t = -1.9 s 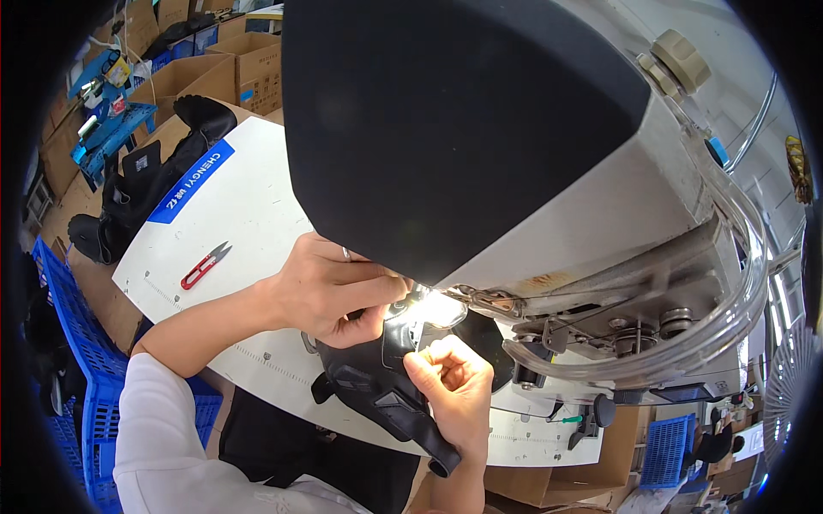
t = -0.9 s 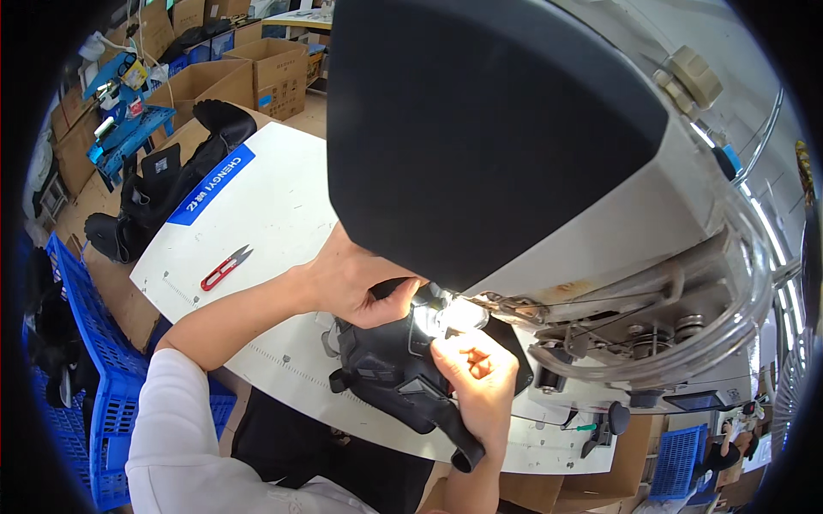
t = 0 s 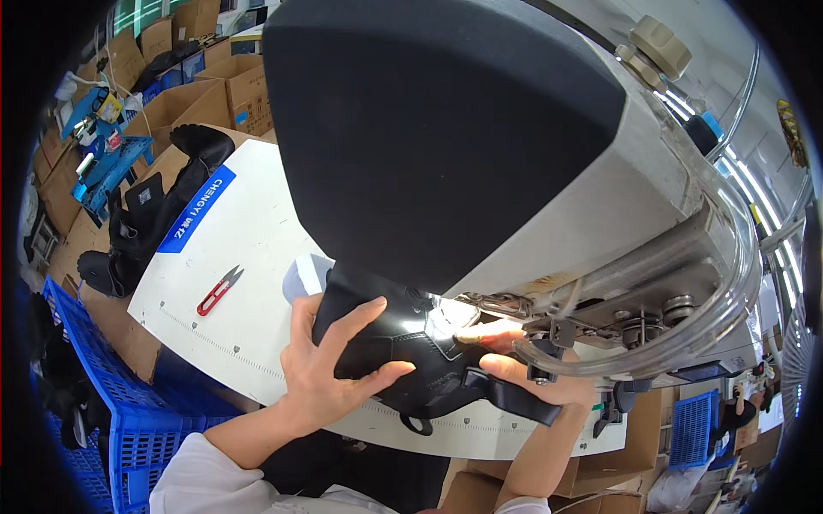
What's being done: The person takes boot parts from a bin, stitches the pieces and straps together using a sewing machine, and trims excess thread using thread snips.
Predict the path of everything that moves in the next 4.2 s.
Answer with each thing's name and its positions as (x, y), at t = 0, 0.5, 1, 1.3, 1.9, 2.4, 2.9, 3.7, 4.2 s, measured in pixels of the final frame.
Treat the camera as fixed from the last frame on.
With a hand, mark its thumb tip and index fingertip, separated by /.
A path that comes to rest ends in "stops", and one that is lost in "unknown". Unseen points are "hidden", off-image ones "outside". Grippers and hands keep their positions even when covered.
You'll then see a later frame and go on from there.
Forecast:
black boot with strap: (392, 344) (391, 342) (406, 344) (382, 332) (386, 321) (379, 309) (370, 302) (373, 292) (375, 294)
left hand: (408, 367)/(376, 306) (413, 355)/(376, 298) (408, 334)/(389, 274) (472, 424)/(482, 371) (440, 390)/(468, 373) (407, 381)/(426, 372) (383, 368)/(419, 365) (395, 362)/(415, 353) (396, 367)/(422, 360)
right hand: (485, 363)/(486, 342) (485, 356)/(485, 334) (483, 362)/(478, 341) (509, 298)/(508, 290) (479, 298)/(480, 290) (458, 297)/(460, 290) (465, 302)/(466, 298) (471, 305)/(477, 308) unknown

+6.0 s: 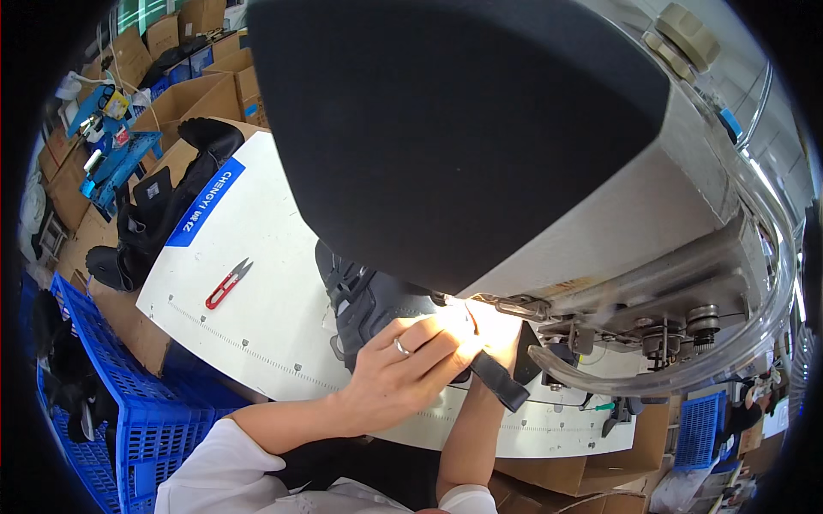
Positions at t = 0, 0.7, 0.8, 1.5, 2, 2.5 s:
black boot with strap: (383, 306) (371, 285) (361, 278) (386, 293) (390, 313) (389, 317)
left hand: (442, 371)/(464, 348) (407, 348)/(432, 339) (400, 349)/(433, 340) (376, 314)/(415, 314) (395, 326)/(434, 325) (397, 329)/(431, 327)
right hand: (493, 275)/(510, 264) (475, 308)/(494, 297) (476, 311)/(494, 301) (471, 308)/(484, 302) (467, 317)/(473, 308) (453, 317)/(460, 309)

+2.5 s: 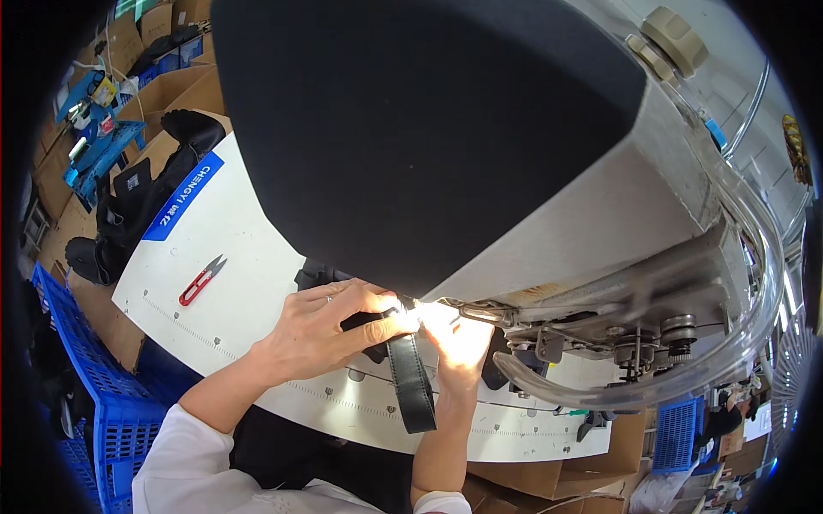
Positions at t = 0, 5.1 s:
black boot with strap: (363, 319) (374, 334)
left hand: (371, 331)/(405, 329) (360, 318)/(384, 316)

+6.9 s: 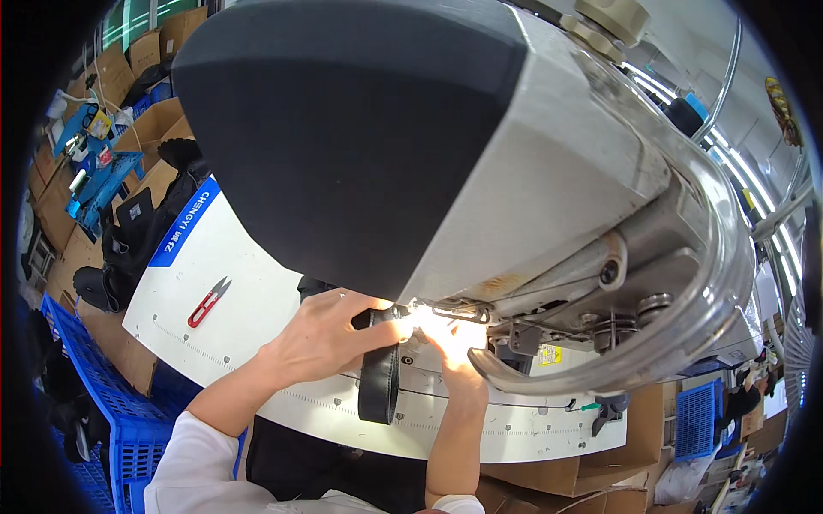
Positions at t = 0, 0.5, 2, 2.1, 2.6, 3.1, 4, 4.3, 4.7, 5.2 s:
black boot with strap: (365, 317) (326, 301) (272, 255) (256, 259) (237, 386) (308, 403) (335, 382) (334, 377) (335, 377) (347, 372)
left hand: (385, 339)/(398, 332) (385, 344)/(409, 328) (210, 299)/(197, 294) (184, 306)/(179, 298) (92, 292)/(75, 260) (330, 307)/(327, 324) (368, 287)/(376, 263) (367, 287)/(373, 265) (365, 285)/(373, 268) (366, 270)/(372, 256)
right hand: (435, 317)/(433, 317) (437, 311)/(437, 309) (316, 376)/(337, 350) (314, 372)/(336, 341) (266, 379)/(294, 372) (361, 384)/(367, 382) (393, 358)/(397, 352) (395, 355)/(398, 348) (398, 366)/(414, 360) (408, 351)/(427, 344)

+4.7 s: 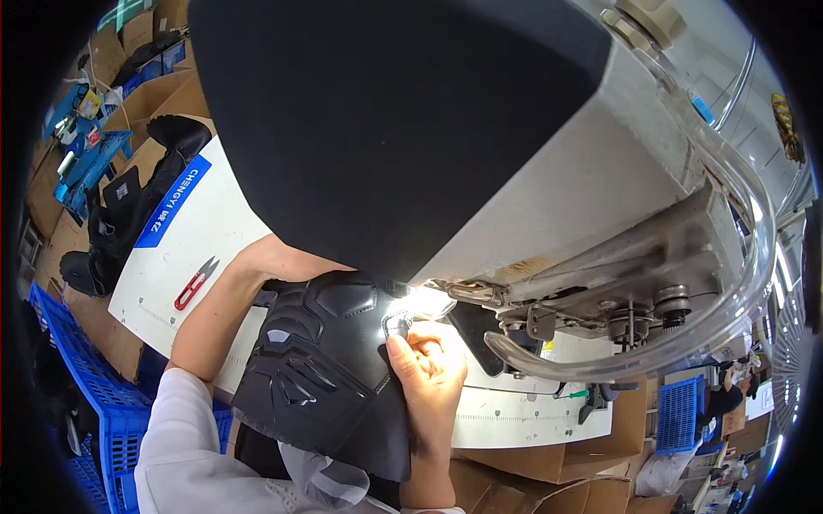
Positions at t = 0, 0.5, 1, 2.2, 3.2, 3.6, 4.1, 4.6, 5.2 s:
black boot with strap: (328, 360) (342, 355) (343, 354) (301, 423) (367, 411) stops
red thread snips: (195, 284) (195, 284) (195, 284) (220, 341) (220, 412) (218, 409) (228, 415) (220, 412) (233, 424)
left hand: (361, 265)/(368, 248) (363, 249)/(369, 235) (357, 245)/(364, 232) (228, 342)/(219, 307) (229, 421)/(221, 402) (229, 422)/(223, 402) (237, 423)/(231, 403) (222, 420)/(218, 399) (232, 432)/(230, 411)
right hand: (392, 349)/(408, 343) (404, 333)/(423, 326) (413, 335)/(428, 338) (328, 467)/(359, 416) (319, 449)/(311, 446) (324, 455)/(311, 448) (318, 453)/(313, 450) (319, 457)/(309, 455) (317, 458)/(312, 461)

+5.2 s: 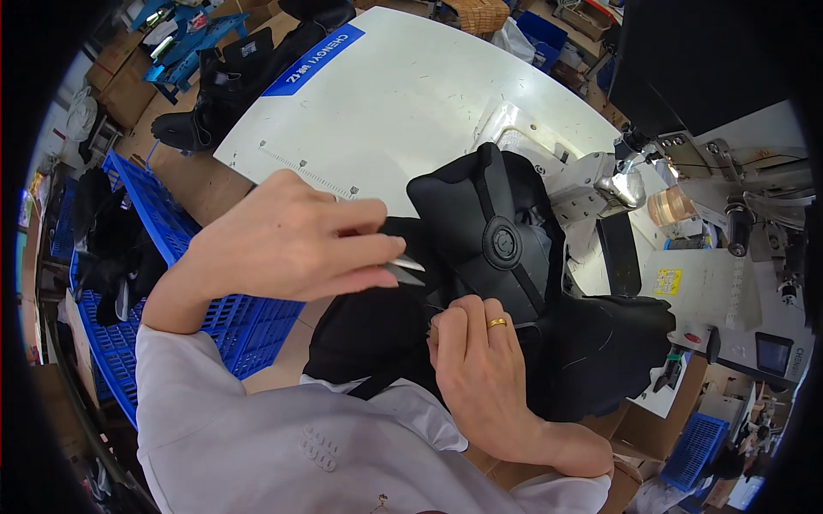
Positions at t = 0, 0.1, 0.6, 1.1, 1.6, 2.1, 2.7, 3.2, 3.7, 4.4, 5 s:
black boot with strap: (534, 290) (536, 293) (533, 299) (548, 317) (574, 315) (547, 322) (548, 376) (703, 455) hidden hidden hidden
red thread snips: (388, 266) (386, 266) (390, 283) (503, 263) hidden hidden (463, 131) (408, 118) (395, 137) stops
black boot with strap: (193, 118) (193, 118) (193, 118) (193, 118) (193, 118) (193, 118) (193, 118) (193, 118) (193, 118) (207, 111) (140, 102)
left hand: (373, 280)/(384, 252) (373, 277)/(379, 250) (370, 291)/(381, 267) (474, 303)/(517, 262) (504, 320)/(508, 315) (521, 296)/(522, 273) (463, 126)/(482, 119) (393, 141)/(398, 105) (206, 138)/(183, 126) (213, 74)/(208, 76) (133, 88)/(133, 104)
right hand: (451, 335)/(452, 334) (451, 336)/(452, 338) (445, 344)/(445, 346) (587, 366)/(664, 406) (566, 366)/(591, 359) (549, 366)/(588, 360) (581, 433)/(592, 444) (706, 487)/(709, 511) (568, 280)/(576, 265) (522, 290)/(521, 272) (500, 262)/(497, 243)

